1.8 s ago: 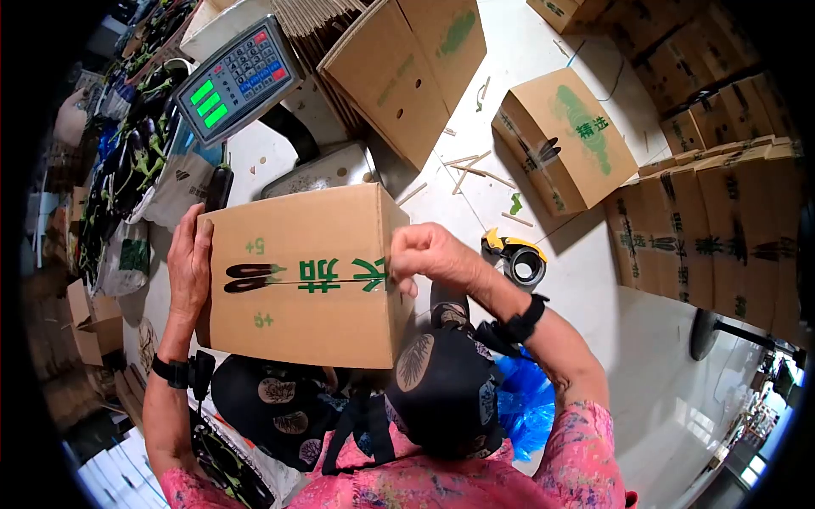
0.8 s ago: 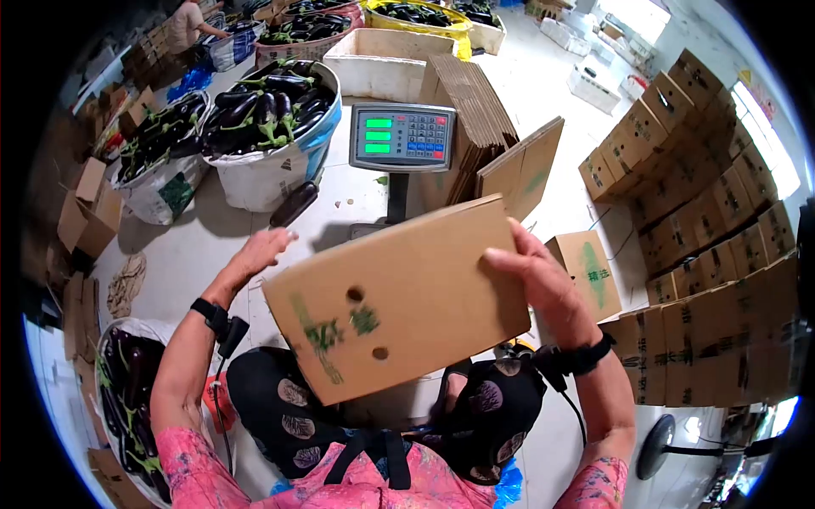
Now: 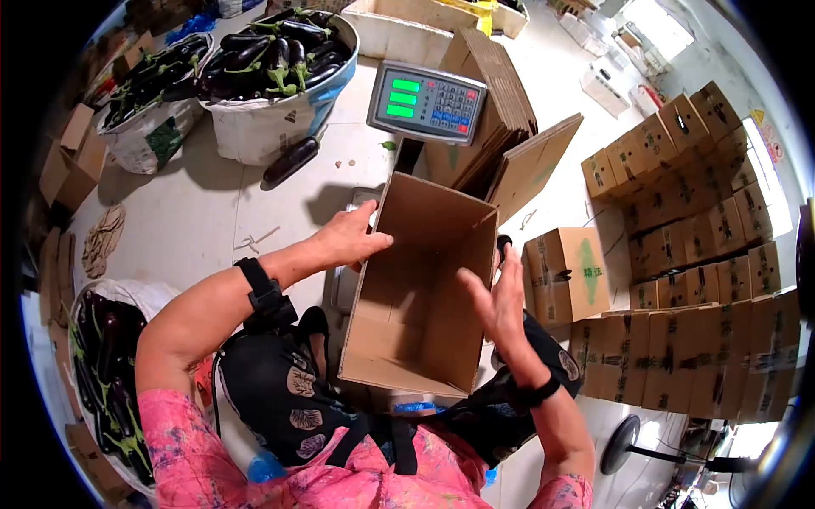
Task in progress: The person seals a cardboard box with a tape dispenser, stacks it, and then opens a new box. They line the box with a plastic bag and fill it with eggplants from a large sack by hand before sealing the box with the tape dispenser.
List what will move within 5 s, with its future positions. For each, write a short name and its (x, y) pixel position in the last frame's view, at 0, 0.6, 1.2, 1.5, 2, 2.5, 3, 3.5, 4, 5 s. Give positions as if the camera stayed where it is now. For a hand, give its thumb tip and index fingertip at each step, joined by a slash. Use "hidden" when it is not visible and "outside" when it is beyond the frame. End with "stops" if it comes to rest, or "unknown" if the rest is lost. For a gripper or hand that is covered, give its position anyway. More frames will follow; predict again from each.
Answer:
cardboard box with green print: (420, 288) (402, 295) (434, 301) stops
blue plastic bag: (492, 460) (492, 460) (492, 460) (492, 460) (492, 460) (479, 459) (547, 448) (570, 435) (608, 335) (423, 209)
left hand: (392, 240)/(379, 220) (351, 241)/(351, 238) (338, 251)/(340, 255) (278, 233)/(280, 229) (299, 228)/(295, 213) (372, 238)/(367, 219) (541, 395)/(559, 373) (604, 426)/(591, 429) (684, 182)/(674, 150) (522, 302)/(521, 291)
right hand: (466, 275)/(508, 244) (470, 280)/(454, 282) (553, 293)/(550, 288) (529, 420)/(534, 417) (478, 465)/(483, 470) (480, 448)/(489, 456) (570, 434)/(563, 430) (538, 440)/(541, 427) (551, 423)/(555, 397) (437, 299)/(439, 291)

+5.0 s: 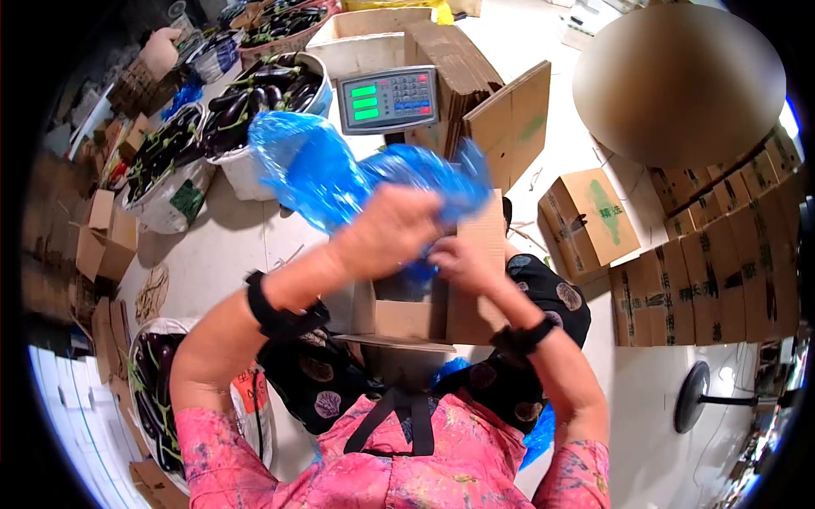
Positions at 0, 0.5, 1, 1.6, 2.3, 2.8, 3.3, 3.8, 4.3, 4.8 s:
blue plastic bag: (363, 178) (427, 267) (452, 242) (472, 248) (408, 247) (413, 250) (422, 208) (431, 242) (418, 220) (409, 214)
left hand: (451, 224)/(454, 216) (480, 334)/(475, 326) (478, 294)/(475, 271) (426, 251)/(425, 250) (310, 219)/(309, 223) (329, 231)/(330, 238) (356, 142)/(356, 148) (316, 193)/(315, 193) (371, 280)/(386, 220) (365, 267)/(371, 227)
right hand: (426, 262)/(430, 256) (514, 233)/(509, 237) (495, 259)/(481, 245) (536, 234)/(521, 214) (504, 269)/(503, 271) (529, 241)/(522, 252) (505, 164)/(498, 175) (537, 236)/(538, 228) (455, 266)/(449, 249) (477, 239)/(479, 235)

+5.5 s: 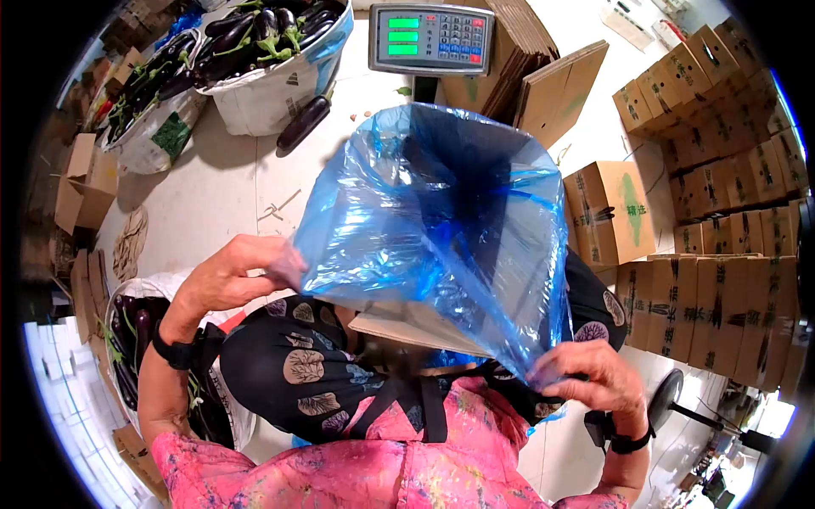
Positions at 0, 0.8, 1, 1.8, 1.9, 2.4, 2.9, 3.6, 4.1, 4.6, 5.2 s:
cardboard box with green print: (439, 248) (439, 248) (439, 248) (433, 258) (437, 261) (433, 266) (441, 258) (436, 253) (416, 231) stops
blue plastic bag: (439, 235) (442, 233) (442, 235) (435, 258) (438, 261) (434, 264) (441, 257) (437, 255) (462, 221) (451, 210) (446, 202)
white sack of eggplants with red label: (159, 363) (159, 363) (159, 363) (159, 363) (159, 363) (159, 363) (159, 363) (159, 363) (159, 363) (162, 384) (163, 367)
left hand: (286, 287)/(294, 281) (323, 276)/(333, 274) (286, 215)/(298, 216) (334, 263)/(340, 255) (318, 236)/(320, 228) (400, 235)/(399, 234) (365, 249)/(375, 249) (367, 256)/(380, 254) (235, 278)/(222, 256) (221, 382)/(215, 375) (198, 326)/(197, 322)
right hand: (550, 397)/(545, 387) (536, 355)/(537, 350) (556, 380)/(558, 375) (483, 285)/(510, 270) (483, 288)/(511, 270) (487, 285)/(512, 272) (506, 282)/(516, 273) (442, 295)/(444, 289) (454, 238)/(456, 238) (443, 249)/(439, 251) (433, 252)/(422, 247)

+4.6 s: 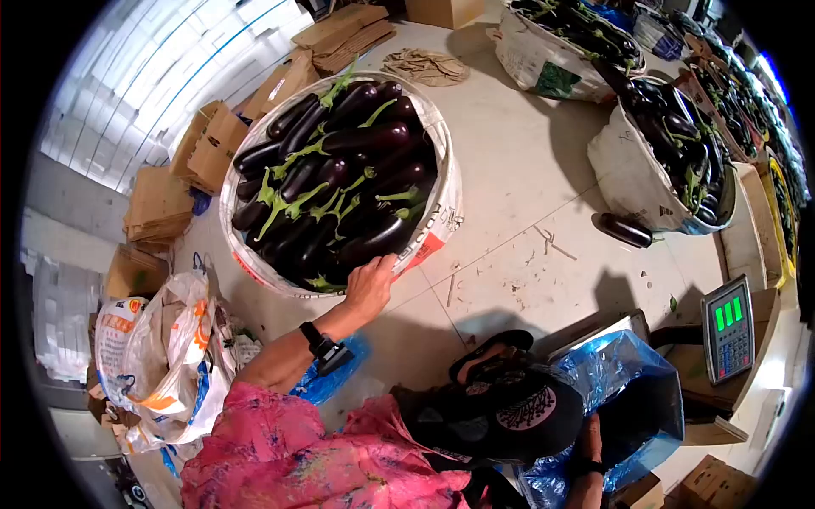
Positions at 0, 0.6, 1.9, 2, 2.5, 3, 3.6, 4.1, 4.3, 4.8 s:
white sack of eggplants with red label: (337, 185) (349, 172) (373, 201) stops
purple eggplant: (367, 137) (367, 137) (367, 137) (367, 137) (429, 184) (443, 205) (711, 445) (613, 428) hidden hidden
left hand: (387, 272)/(392, 262) (433, 220)/(436, 217) (401, 301)/(408, 287) (383, 276)/(388, 257) (407, 192)/(412, 163) (414, 200)/(434, 220) (657, 469)/(689, 402) (528, 295)/(532, 296) (481, 288)/(487, 286) (416, 254)/(411, 238)
right hand: (577, 419)/(574, 416) (573, 412)/(573, 400) (585, 416)/(577, 410) (586, 419)/(577, 414) (567, 431)/(571, 433) (564, 431)/(563, 432) (703, 442)/(690, 411) (618, 410)/(611, 415) (595, 391)/(601, 401) (582, 393)/(582, 393)

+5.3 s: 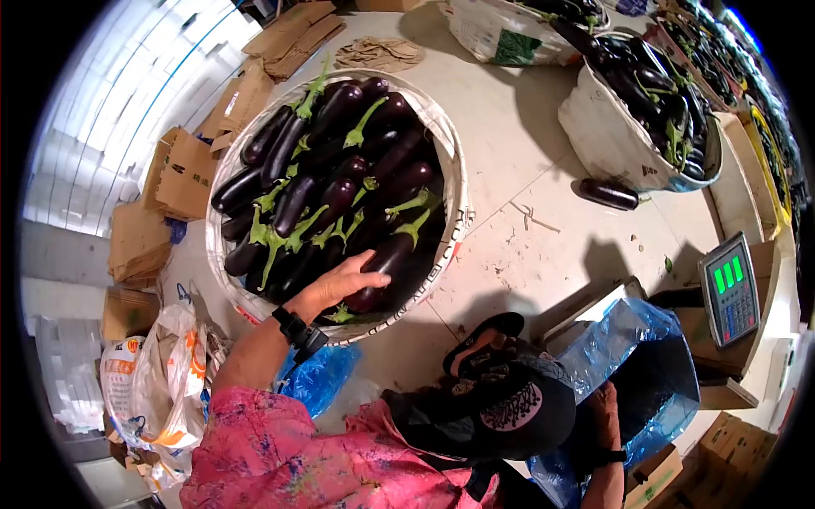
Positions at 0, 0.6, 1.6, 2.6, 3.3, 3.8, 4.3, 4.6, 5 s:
cardboard box with green print: (620, 388) (620, 388) (620, 388) (620, 388) (620, 388) (612, 420) (603, 408) (592, 406) (588, 406)
purple eggplant: (397, 153) (397, 149) (687, 439) hidden hidden (649, 437) hidden hidden hidden
purple eggplant: (283, 150) (283, 150) (283, 150) (283, 150) (297, 123) (648, 413) (605, 402) (585, 401) hidden
left hand: (388, 279)/(389, 266) (395, 172)/(386, 149) (672, 403)/(685, 383) (435, 273)/(441, 257) (312, 134)/(298, 109) (623, 414)/(665, 410) (606, 405)/(612, 400) (578, 405)/(584, 401) (698, 303)/(704, 290)
right hand: (608, 381)/(593, 378) (580, 398)/(582, 393) (702, 430)/(687, 418) (588, 380)/(590, 373) (580, 395)/(584, 397) (651, 419)/(673, 419) (644, 416)/(656, 416) (639, 421)/(652, 418) (633, 430)/(646, 421)

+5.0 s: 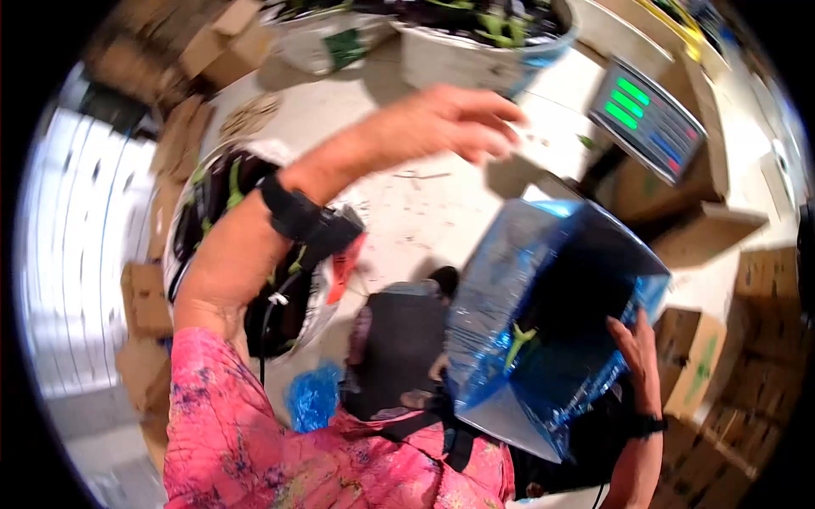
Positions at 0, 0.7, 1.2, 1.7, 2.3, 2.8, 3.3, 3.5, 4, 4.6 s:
purple eggplant: (219, 274) (219, 274) (219, 269) (223, 267) (507, 391) (542, 383) (532, 335) hidden hidden hidden
purple eggplant: (205, 329) (205, 329) (205, 329) (205, 329) (205, 329) (205, 329) (205, 329) (205, 329) (203, 335) (209, 267)
left hand: (502, 140)/(524, 125) (289, 283)/(289, 273) (237, 297)/(220, 276) (222, 286)/(207, 270) (483, 390)/(526, 393) (513, 322)/(554, 316) (342, 289)/(348, 276) (320, 329)/(325, 319) (212, 315)/(195, 304) (167, 254)/(185, 229)
right hand: (613, 320)/(628, 303) (593, 321)/(603, 293) (548, 354)/(552, 331) (566, 361)/(577, 340) (595, 335)/(534, 336) (581, 368)/(554, 345) (520, 317)/(531, 310) (519, 324)/(519, 317) (522, 328)/(524, 316) (523, 331)/(524, 324)

